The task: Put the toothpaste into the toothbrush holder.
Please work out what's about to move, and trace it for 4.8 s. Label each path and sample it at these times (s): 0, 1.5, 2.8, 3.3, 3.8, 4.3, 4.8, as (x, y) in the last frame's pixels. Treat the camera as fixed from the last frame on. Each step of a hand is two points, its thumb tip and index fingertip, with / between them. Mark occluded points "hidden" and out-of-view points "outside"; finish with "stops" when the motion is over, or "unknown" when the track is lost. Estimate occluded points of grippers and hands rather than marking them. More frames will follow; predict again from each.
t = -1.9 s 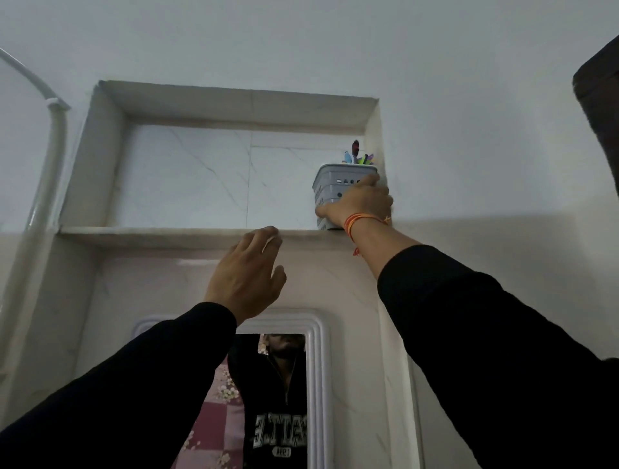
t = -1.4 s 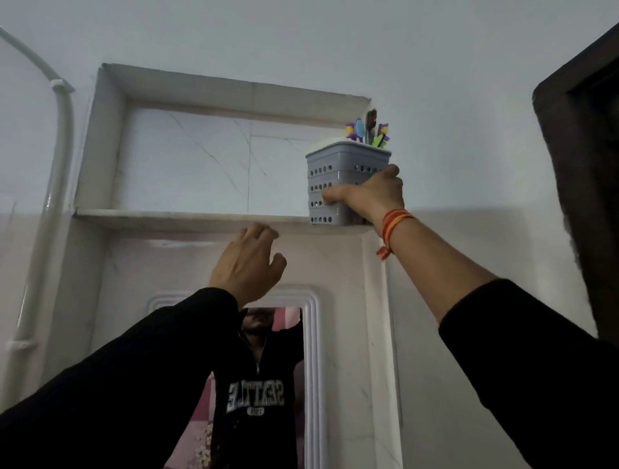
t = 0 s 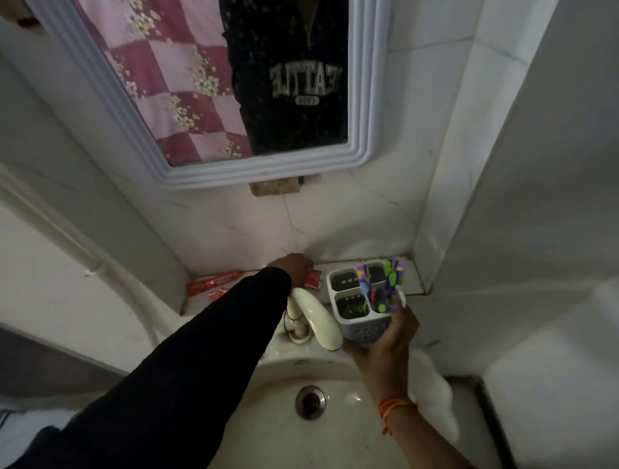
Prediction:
grey toothbrush holder: (364, 305) (366, 283) (354, 269) (350, 266) (345, 271) (334, 271) (334, 271)
red toothpaste tube: (311, 279) (378, 216) (360, 245) (358, 242) hidden hidden hidden
small red toothpaste tube: hidden hidden (268, 298) (316, 212) hidden hidden hidden
wide red toothpaste tube: (250, 312) (250, 312) (250, 312) (250, 312) (250, 312) (250, 312) (243, 293)
left hand: (303, 283)/(308, 271) (378, 211)/(373, 204) (253, 284)/(254, 286) (304, 188)/(312, 188) (322, 227)/(323, 225) (234, 298)/(251, 279) (242, 285)/(245, 276)
right hand: (333, 342)/(390, 297) (364, 313)/(388, 277) (343, 303)/(369, 269) (342, 302)/(362, 265) (339, 308)/(357, 271) (325, 310)/(344, 271) (325, 309)/(344, 272)

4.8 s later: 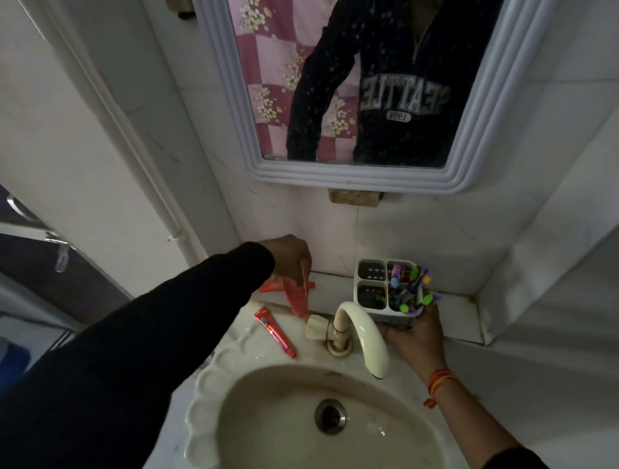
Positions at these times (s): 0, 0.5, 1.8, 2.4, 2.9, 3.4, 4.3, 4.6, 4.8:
wide red toothpaste tube: (297, 292) (371, 237) (370, 265) (363, 263) (364, 261) stops
small red toothpaste tube: (279, 286) (279, 286) (344, 255) (386, 266) (392, 252) hidden hidden hidden hidden
small red toothpaste tube: hidden hidden (290, 269) (290, 269) (290, 269) (290, 269) (356, 259) hidden hidden
left hand: (297, 283)/(301, 276) (367, 223)/(360, 226) (338, 254)/(333, 247) (382, 247)/(380, 236) (388, 237)/(384, 224) (314, 262)/(318, 260) (353, 258)/(352, 247) (370, 267)/(367, 262) (304, 273)/(294, 277)

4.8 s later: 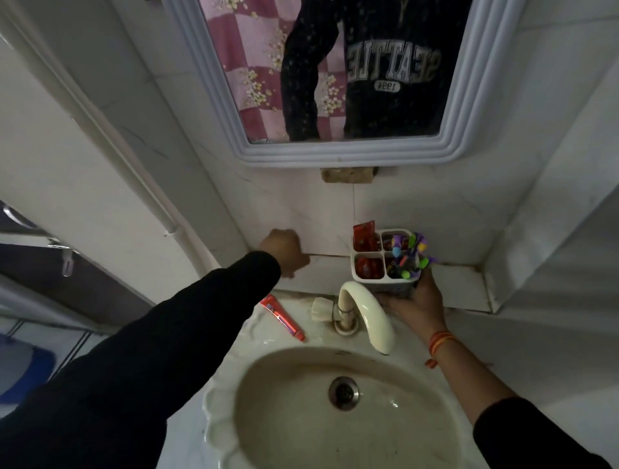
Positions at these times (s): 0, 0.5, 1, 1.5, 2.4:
grey toothbrush holder: (384, 264) (384, 263) (384, 265) (385, 266) (457, 280)
wide red toothpaste tube: (365, 237) (364, 237) (368, 233) (365, 236) (440, 231)
small red toothpaste tube: (281, 317) (289, 324) (372, 237) (374, 264) (455, 267)
left hand: (304, 257)/(295, 262) (291, 301)/(266, 292) (368, 218)/(353, 211) (351, 234)/(347, 261) (450, 242)/(434, 263)
right hand: (373, 299)/(398, 263) (374, 298)/(399, 261) (372, 298)/(398, 261) (366, 299)/(391, 265) (454, 303)/(479, 279)

